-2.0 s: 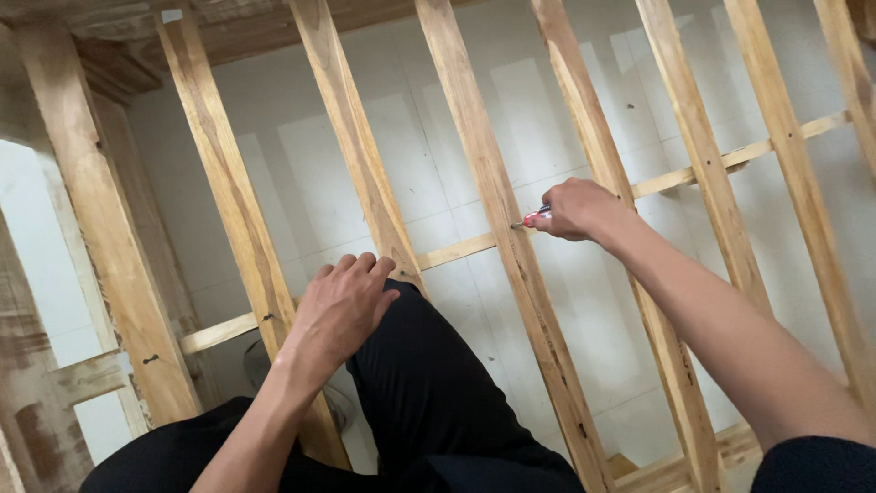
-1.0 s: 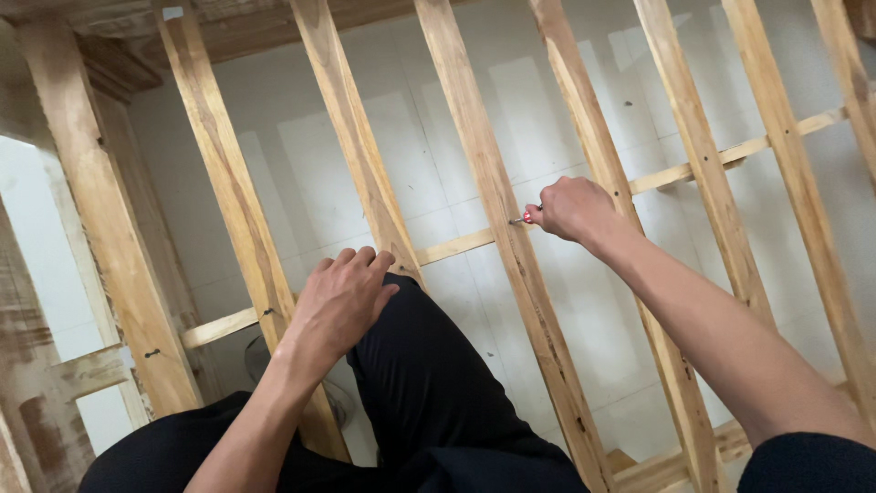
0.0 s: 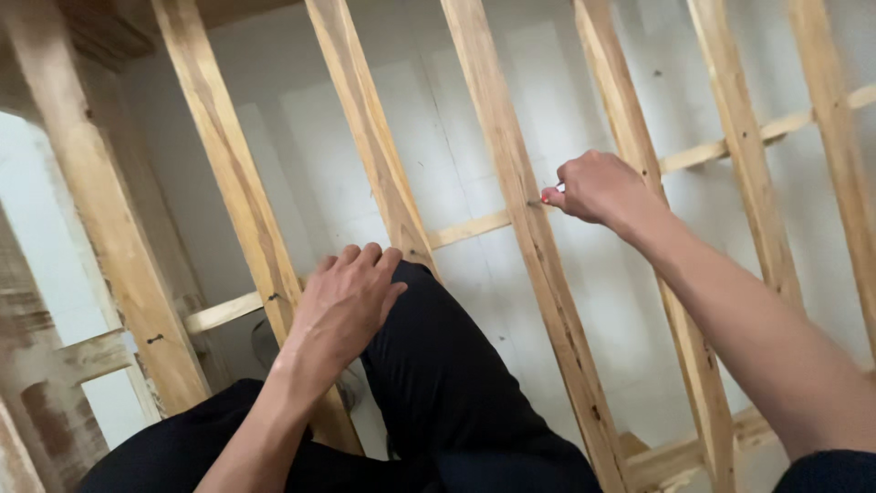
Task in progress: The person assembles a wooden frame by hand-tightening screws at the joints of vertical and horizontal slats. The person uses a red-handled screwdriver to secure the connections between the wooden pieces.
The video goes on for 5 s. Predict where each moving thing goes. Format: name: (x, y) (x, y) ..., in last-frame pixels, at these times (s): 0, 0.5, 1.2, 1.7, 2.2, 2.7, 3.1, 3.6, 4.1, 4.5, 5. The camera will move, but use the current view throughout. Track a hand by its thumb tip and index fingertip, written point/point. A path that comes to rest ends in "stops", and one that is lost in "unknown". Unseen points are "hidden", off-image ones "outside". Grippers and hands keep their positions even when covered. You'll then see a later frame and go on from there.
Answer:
left hand: (400, 293)/(390, 270) (417, 308)/(401, 283) (400, 309)/(387, 287) (417, 286)/(405, 265) (424, 275)/(411, 255) (421, 279)/(410, 257) stops
right hand: (546, 194)/(571, 195) (557, 220)/(559, 201) (547, 201)/(573, 195) (547, 207)/(556, 187) (546, 207)/(559, 204) (542, 208)/(556, 200) (567, 193)/(574, 197) (559, 212)/(562, 199) (563, 207)/(564, 200) (559, 192)/(568, 203) (552, 207)/(558, 197)

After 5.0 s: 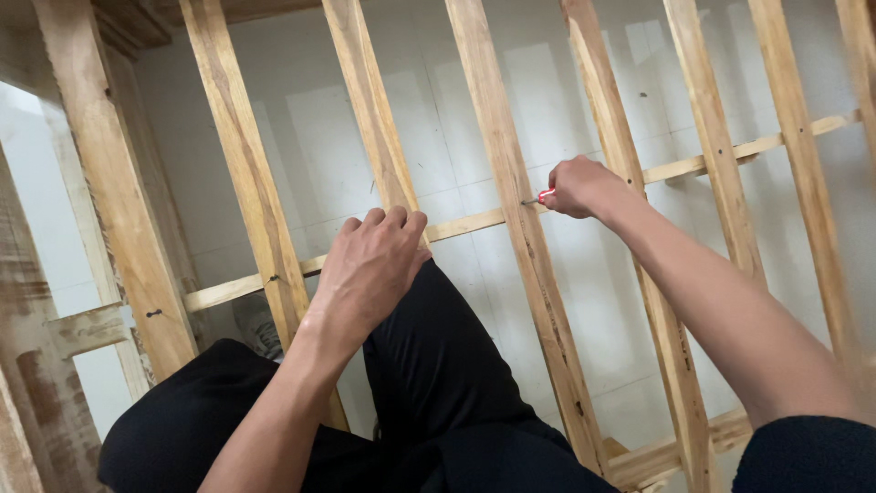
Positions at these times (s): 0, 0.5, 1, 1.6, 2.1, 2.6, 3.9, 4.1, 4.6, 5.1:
right hand: (548, 202)/(553, 194) (549, 209)/(552, 201) (559, 202)/(564, 204) (556, 185)/(560, 195) (549, 202)/(554, 194) (553, 204)/(552, 191) (536, 188)/(549, 199) (542, 184)/(547, 192) (542, 194)/(552, 200) (549, 205)/(548, 200)

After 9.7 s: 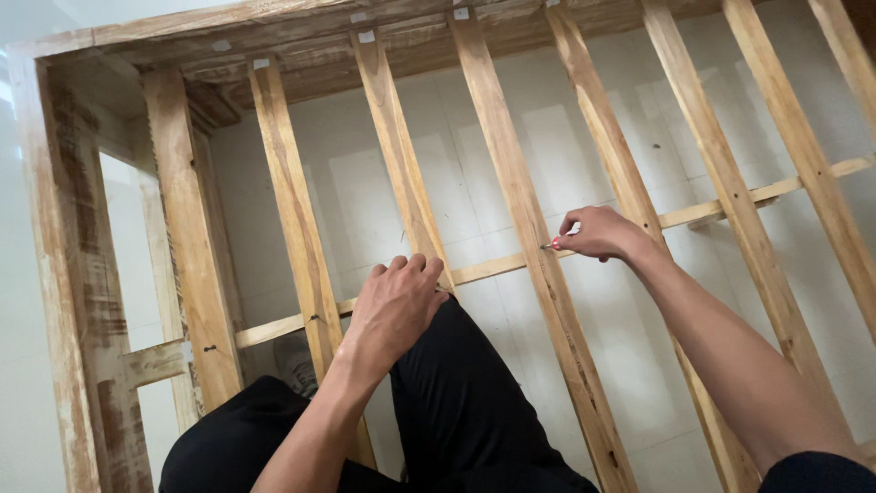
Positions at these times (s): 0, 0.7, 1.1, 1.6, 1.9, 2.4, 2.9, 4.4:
right hand: (561, 246)/(567, 238) (563, 248)/(576, 247) (553, 232)/(570, 246) (561, 243)/(567, 237) (569, 249)/(570, 241) (557, 246)/(577, 243) (575, 245)/(571, 233) (567, 227)/(586, 234)

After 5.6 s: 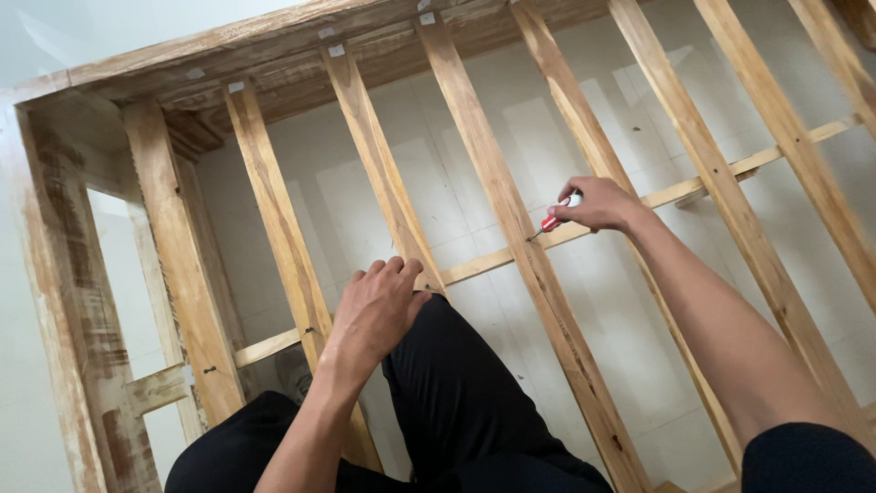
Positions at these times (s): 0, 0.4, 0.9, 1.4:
right hand: (553, 216)/(562, 205) (550, 228)/(567, 224) (567, 240)/(558, 227) (554, 217)/(572, 220)

